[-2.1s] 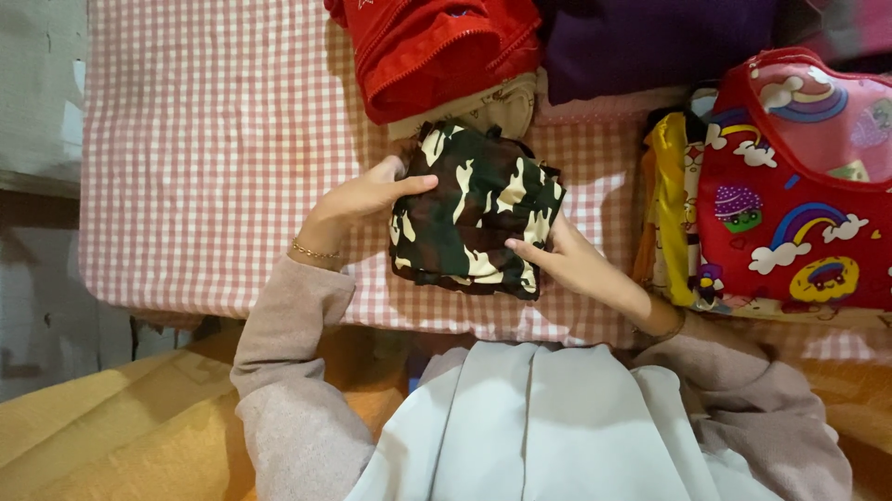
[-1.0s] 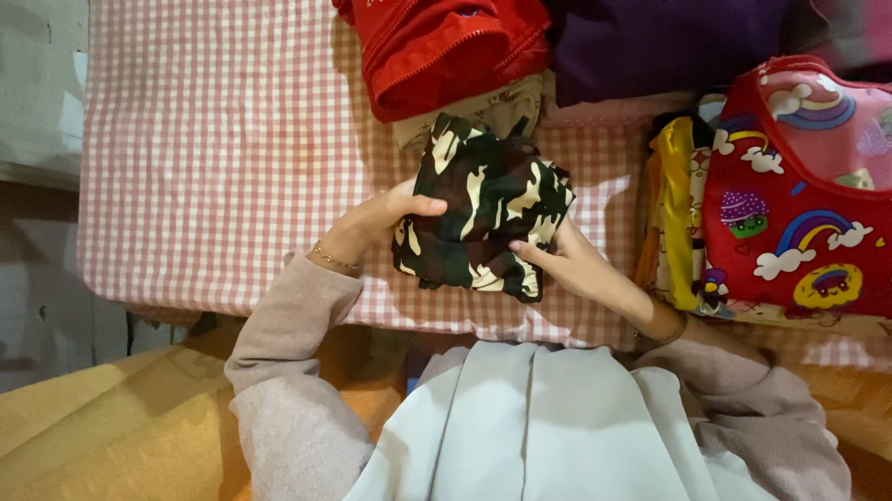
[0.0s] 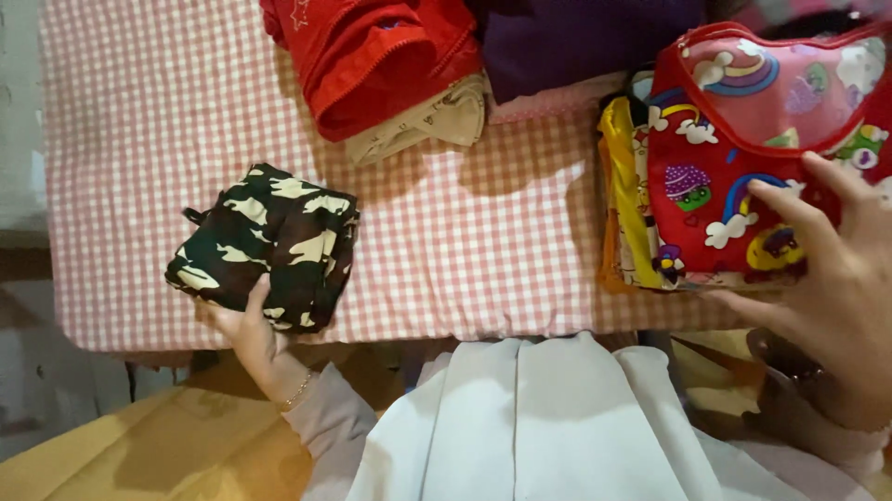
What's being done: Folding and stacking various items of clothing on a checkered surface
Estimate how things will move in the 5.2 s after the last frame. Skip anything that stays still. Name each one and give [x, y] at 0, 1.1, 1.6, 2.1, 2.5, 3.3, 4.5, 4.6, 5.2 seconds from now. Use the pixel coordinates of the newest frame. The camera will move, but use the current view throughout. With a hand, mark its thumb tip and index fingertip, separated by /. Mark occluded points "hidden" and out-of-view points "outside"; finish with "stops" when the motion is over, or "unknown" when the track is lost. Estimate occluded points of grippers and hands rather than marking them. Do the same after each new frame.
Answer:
red Hello Kitty shirt bundle: [767, 160] [542, 240] [458, 250] [459, 247] [458, 252] [458, 259] [468, 253] [470, 250] [472, 272]
left hand: [264, 281]/[210, 271] [479, 213]/[499, 187] [417, 224]/[411, 189] [407, 243]/[414, 219] [409, 250]/[379, 198] [407, 256]/[395, 226] [408, 245]/[360, 199] [412, 242]/[357, 193] [434, 272]/[427, 239]
right hand: [721, 282]/[777, 176] [531, 327]/[522, 290] [627, 276]/[626, 253] [720, 312]/[746, 228] [533, 265]/[543, 194] [511, 257]/[496, 217] [524, 224]/[536, 189] [520, 224]/[543, 186] [516, 260]/[517, 222]

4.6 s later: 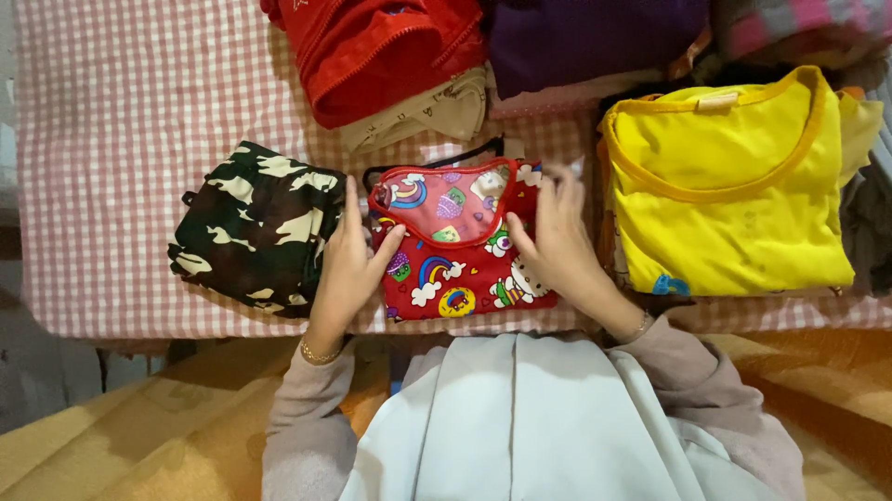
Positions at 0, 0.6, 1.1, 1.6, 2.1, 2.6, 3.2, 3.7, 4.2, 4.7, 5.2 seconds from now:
camouflage folded shorts: [256, 230] [256, 230] [256, 230] [256, 230] [256, 230] [256, 230] [256, 230] [256, 230] [256, 230] [262, 231] [237, 215]
red Hello Kitty shirt bundle: [460, 241] [461, 263] [606, 258] [741, 147] [764, 144] [784, 110] [722, 144] [454, 216] [437, 210] stops
plain yellow shirt: [726, 186] [726, 186] [726, 186] [726, 186] [726, 186] [698, 197] [603, 157] [364, 210] [328, 223] stops
left hand: [402, 229]/[348, 177] [423, 260]/[417, 227] [526, 237]/[538, 228] [685, 125]/[697, 132] [624, 166]/[600, 130] [614, 203]/[630, 222] [635, 153]/[642, 136] [402, 226]/[382, 183] [173, 224]/[107, 190] [229, 219]/[204, 200] [206, 258]/[197, 181]
right hand: [511, 215]/[536, 178] [506, 252]/[509, 213] [688, 239]/[708, 200] [838, 172]/outside [744, 262]/[747, 179] [801, 217]/[812, 155] [696, 253]/[685, 204] [516, 312]/[488, 279] [440, 281]/[413, 235] [443, 277]/[415, 237] [447, 274]/[420, 236]

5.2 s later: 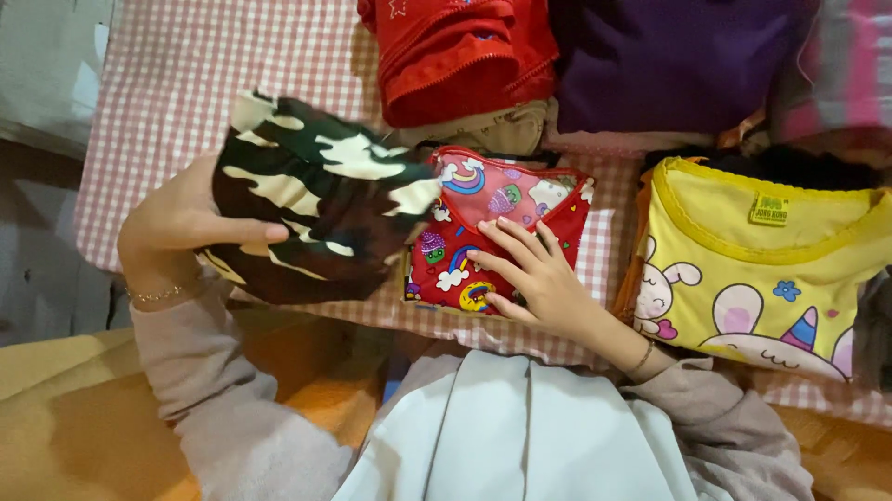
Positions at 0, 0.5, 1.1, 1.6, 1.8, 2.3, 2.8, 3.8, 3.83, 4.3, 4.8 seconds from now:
camouflage folded shorts: [318, 199] [514, 231] [501, 239] [498, 232] [508, 241] [489, 254] [178, 180] [255, 168] stops
red Hello Kitty shirt bundle: [499, 230] [499, 230] [499, 230] [527, 318] [550, 336] [549, 349] [272, 172] [310, 179] stops
plain yellow shirt: [409, 226] [409, 226] [409, 226] [414, 197] [425, 194] hidden hidden [259, 273] stops
dark purple shirt: [669, 67] [669, 67] [669, 67] [669, 67] [669, 67] [669, 67] [669, 67] [669, 67] [669, 67] [669, 67] outside
left hand: [280, 232]/[283, 158] [483, 243]/[479, 220] [395, 237]/[360, 172] [432, 240]/[397, 184] [449, 231]/[427, 186] [420, 252]/[426, 216] [103, 207]/[117, 181] [539, 166]/[538, 105] [562, 157]/[555, 109] [586, 84]/[594, 136] outside
right hand: [490, 296]/[474, 254] [631, 240]/[603, 220] [579, 283]/[602, 227] [571, 242]/[551, 241] [567, 240]/[542, 258] [530, 241]/[517, 262] [242, 199]/[278, 112] [663, 141]/[683, 50] [664, 143]/[684, 43] [695, 92]/outside [783, 9]/outside

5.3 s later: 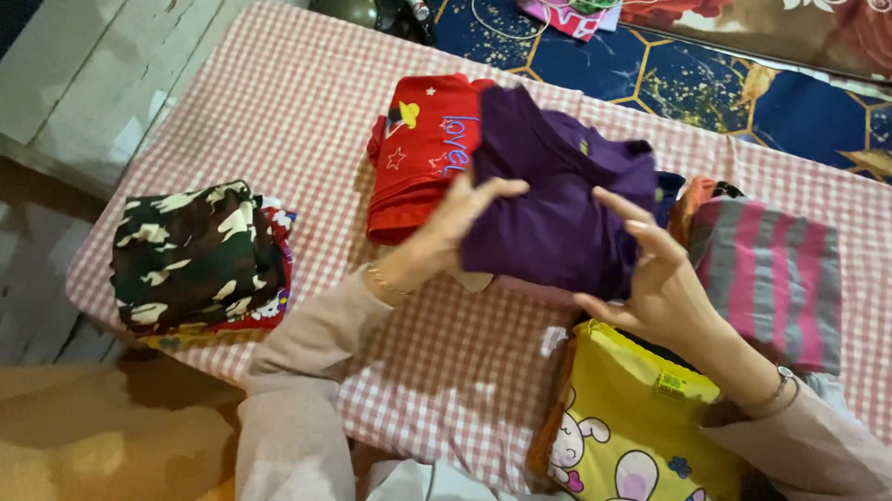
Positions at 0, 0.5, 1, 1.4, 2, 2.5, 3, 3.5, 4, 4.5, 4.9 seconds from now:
dark purple shirt: [557, 195] [245, 62] [292, 146] [286, 142] [252, 156] [252, 156] hidden hidden hidden hidden hidden
navy blue shirt: [666, 195] [666, 195] [666, 195] [552, 188] [390, 131] [289, 96] [281, 136] [294, 127] stops
lavender bird-print shirt stack: hidden hidden hidden hidden [573, 207] [573, 207] [573, 207] [573, 207] [573, 207] [573, 207] [592, 198]
left hand: [515, 186]/[510, 157] [168, 20]/[183, 0] [260, 145]/[269, 154] [253, 140]/[258, 147] [243, 116]/[218, 109] [181, 76]/[236, 101] [243, 117]/[233, 101] [243, 123]/[227, 118] [403, 96]/[402, 53] [539, 239]/[561, 213] [545, 241]/[582, 204]
right hand: [570, 302]/[614, 214] [547, 294]/[559, 197] [542, 285]/[543, 196] [540, 259]/[565, 179] unknown

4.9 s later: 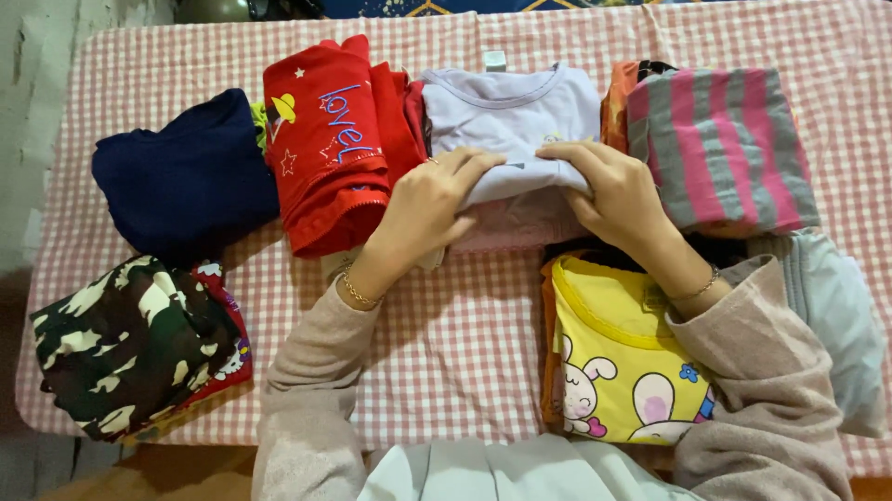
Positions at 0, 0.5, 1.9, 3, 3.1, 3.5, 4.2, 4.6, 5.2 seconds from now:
lavender bird-print shirt stack: [510, 139] [508, 140] [503, 132] [499, 121] [502, 123] [506, 211] [406, 395] [394, 421] [398, 412]
left hand: [477, 207]/[497, 158] [500, 227]/[494, 200] [539, 303]/[521, 276] [497, 221]/[514, 204] [495, 201]/[514, 186] [463, 204]/[485, 191] [289, 313]/[334, 298] [260, 371]/[261, 350] [314, 358]/[299, 364]
right hand: [567, 190]/[542, 153] [560, 183]/[548, 154] [551, 182]/[543, 141] [542, 188]/[545, 125] [553, 169]/[558, 111] [526, 321]/[508, 292] [450, 473]/[403, 465] [461, 432]/[450, 385] [451, 335]/[460, 274]

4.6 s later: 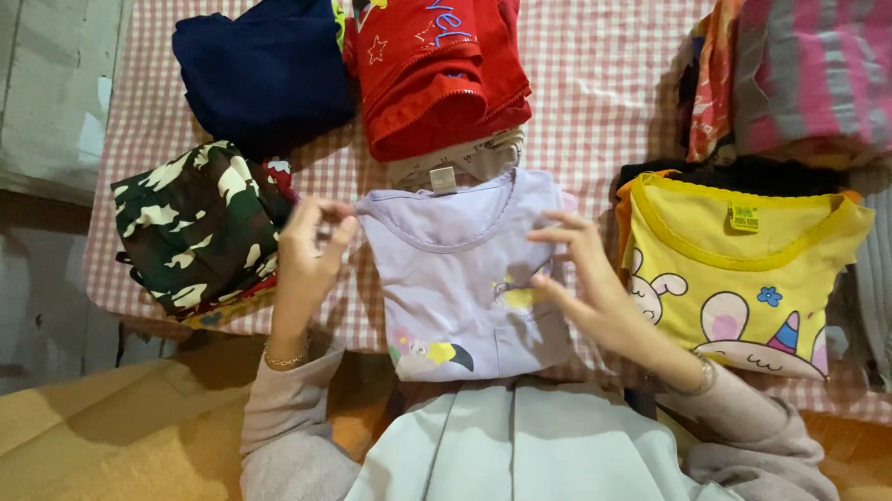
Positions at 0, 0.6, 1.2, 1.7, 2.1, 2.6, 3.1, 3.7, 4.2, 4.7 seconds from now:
lavender bird-print shirt stack: [470, 276] [472, 272] [471, 268] [475, 268] [477, 265] [469, 271] [360, 241] [336, 240] [379, 222] [379, 222]
left hand: [345, 216]/[341, 204] [393, 215]/[374, 226] [383, 207]/[372, 201] [456, 287]/[437, 217] [387, 268]/[364, 220] [416, 261]/[413, 237] [303, 220]/[312, 219] [285, 224]/[265, 196] [395, 243]/[356, 174] [470, 261]/[465, 176]
right hand: [537, 290]/[529, 244] [533, 200]/[547, 141] [537, 200]/[565, 194] [538, 229]/[540, 177] [548, 258]/[575, 203] [511, 268]/[527, 271] [406, 233]/[419, 218] [389, 233]/[414, 196] [573, 256]/[559, 182] [845, 242]/[878, 205]

